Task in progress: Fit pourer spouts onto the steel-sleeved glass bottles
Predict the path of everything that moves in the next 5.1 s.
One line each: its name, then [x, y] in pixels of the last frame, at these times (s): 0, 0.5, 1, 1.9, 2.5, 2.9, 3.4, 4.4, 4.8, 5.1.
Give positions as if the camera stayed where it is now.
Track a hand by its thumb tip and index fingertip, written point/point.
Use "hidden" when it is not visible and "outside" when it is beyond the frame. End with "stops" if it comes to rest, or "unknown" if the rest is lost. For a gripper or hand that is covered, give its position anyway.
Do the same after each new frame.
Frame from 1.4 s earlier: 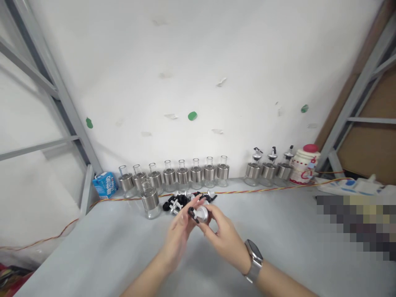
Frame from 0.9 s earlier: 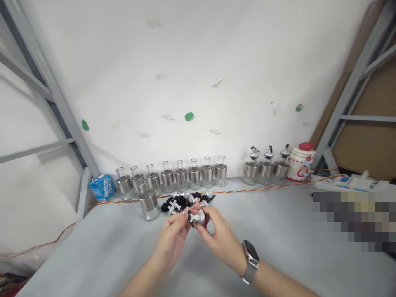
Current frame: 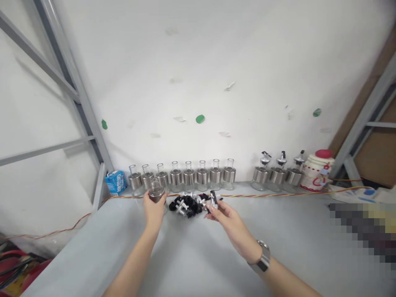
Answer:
steel-sleeved glass bottle: [157, 193] [203, 225] [215, 233] [214, 230] [215, 231] [212, 230] [207, 218] [206, 227] [208, 228] [209, 230]
silver and black pourer spout: [212, 202] [226, 188] [217, 200] [217, 201] [215, 208] [213, 208] [207, 196] [207, 202] stops
left hand: [167, 191]/[153, 188] [211, 226]/[201, 209] [224, 246]/[214, 219] [225, 242]/[213, 214] [229, 242]/[216, 219] [226, 242]/[213, 217] [213, 232]/[198, 201] [210, 229]/[196, 190] [213, 227]/[206, 202] [207, 221]/[210, 203]
right hand: [211, 206]/[209, 203] [231, 190]/[222, 187] [223, 203]/[211, 194] [220, 205]/[211, 195] [216, 207]/[208, 204] [214, 209]/[206, 203] [208, 221]/[210, 196] [216, 220]/[208, 200] [216, 210]/[208, 200] [217, 212]/[209, 201]

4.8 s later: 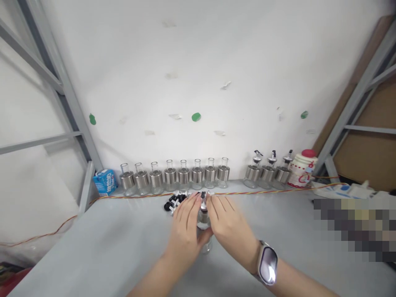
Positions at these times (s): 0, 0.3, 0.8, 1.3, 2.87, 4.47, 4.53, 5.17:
steel-sleeved glass bottle: [204, 227] [205, 228] [200, 227] [230, 187] [240, 173] stops
silver and black pourer spout: [204, 200] [204, 203] [202, 200] [238, 169] [244, 156] stops
steel-sleeved glass bottle: [223, 173] [223, 173] [223, 173] [223, 173] [224, 173] [150, 193] stops
left hand: [209, 225]/[202, 200] [203, 220]/[206, 202] [197, 214]/[196, 196] [176, 200]/[182, 198] [183, 201]/[190, 202] [162, 197]/[145, 193] [160, 194]/[138, 190] [187, 216]/[189, 208]
right hand: [211, 208]/[203, 199] [213, 210]/[205, 200] [217, 231]/[210, 198] [222, 191]/[231, 178] [221, 176]/[225, 167] [210, 212]/[204, 202] [209, 211]/[204, 202] [207, 209]/[204, 199]

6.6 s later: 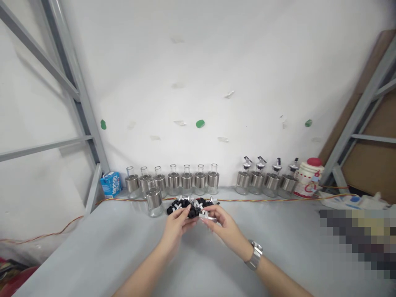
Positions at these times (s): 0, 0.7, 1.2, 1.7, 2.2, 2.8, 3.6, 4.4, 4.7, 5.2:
silver and black pourer spout: [203, 215] [204, 213] [204, 216] [204, 220] [204, 224] [206, 218] [209, 214] [206, 218] stops
left hand: [191, 207]/[192, 208] [204, 223]/[199, 206] [204, 224]/[200, 208] [206, 228]/[208, 223] [205, 232]/[209, 229] [207, 227]/[205, 231] [198, 212]/[201, 218] [206, 225]/[205, 224] [206, 230]/[205, 232] [204, 218]/[203, 225]
right hand: [205, 219]/[204, 211] [208, 214]/[204, 206] [211, 210]/[208, 199] [210, 215]/[208, 204] [208, 218]/[206, 208] [210, 208]/[210, 203] [218, 206]/[218, 193] [214, 213]/[213, 201] [213, 216]/[210, 203] [214, 219]/[212, 204]

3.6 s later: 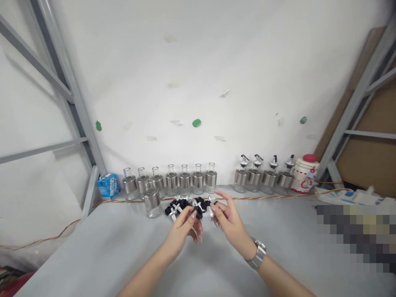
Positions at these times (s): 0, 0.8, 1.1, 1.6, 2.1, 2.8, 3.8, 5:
silver and black pourer spout: [207, 213] [205, 217] [205, 222] [204, 220] [203, 215] [203, 219] stops
left hand: [196, 212]/[199, 218] [204, 224]/[204, 223] [205, 229]/[204, 231] [202, 217]/[202, 224] [200, 216]/[200, 220] [204, 223]/[202, 228] [202, 221]/[198, 230] [202, 220]/[201, 227]
right hand: [216, 205]/[216, 192] [212, 212]/[211, 199] [211, 215]/[208, 202] [212, 218]/[210, 203] [210, 212]/[209, 221] [208, 218]/[210, 231] [205, 212]/[206, 230] [205, 214]/[199, 214]

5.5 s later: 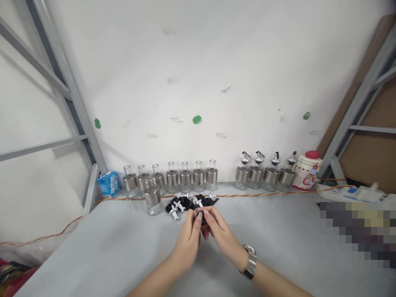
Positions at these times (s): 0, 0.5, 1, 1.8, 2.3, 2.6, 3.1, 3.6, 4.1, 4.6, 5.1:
left hand: [200, 216]/[203, 225] [200, 218]/[203, 225] [200, 220]/[202, 227] [199, 216]/[203, 224] [200, 218]/[201, 228] [196, 210]/[199, 222] [194, 206]/[197, 217] [196, 210]/[195, 229] [198, 212]/[195, 230] [196, 207]/[196, 226] [199, 216]/[197, 229]
right hand: [207, 211]/[200, 215] [203, 220]/[197, 216] [200, 221]/[198, 221] [204, 211]/[199, 217] [203, 215]/[200, 219] [206, 208]/[197, 213] [200, 221]/[196, 209] [203, 224]/[203, 227] [204, 223]/[206, 229] [205, 220]/[205, 223] [204, 226]/[203, 229]

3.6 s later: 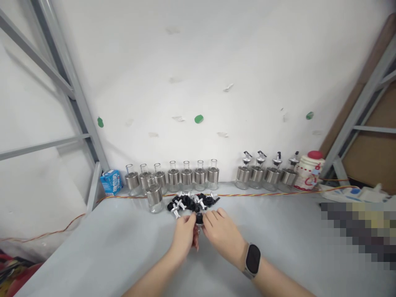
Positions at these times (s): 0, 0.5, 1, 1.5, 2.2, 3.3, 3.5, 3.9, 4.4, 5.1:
silver and black pourer spout: [199, 219] [200, 218] [199, 215] [202, 218] [194, 209] [204, 218] [203, 217] [201, 217] [203, 217] [199, 213]
left hand: [198, 209]/[196, 227] [199, 210]/[196, 229] [197, 206]/[197, 224] [200, 215]/[198, 227] [190, 204]/[192, 220] [201, 214]/[206, 225] [200, 215]/[207, 221] [203, 219]/[209, 222] [200, 212]/[208, 225] [191, 203]/[201, 233]
right hand: [204, 223]/[204, 225] [206, 222]/[207, 227] [206, 219]/[206, 222] [205, 224]/[204, 228] [207, 211]/[204, 203] [207, 213]/[195, 209] [206, 215]/[198, 210] [207, 217]/[201, 217] [206, 212]/[200, 215] [201, 216]/[196, 206]

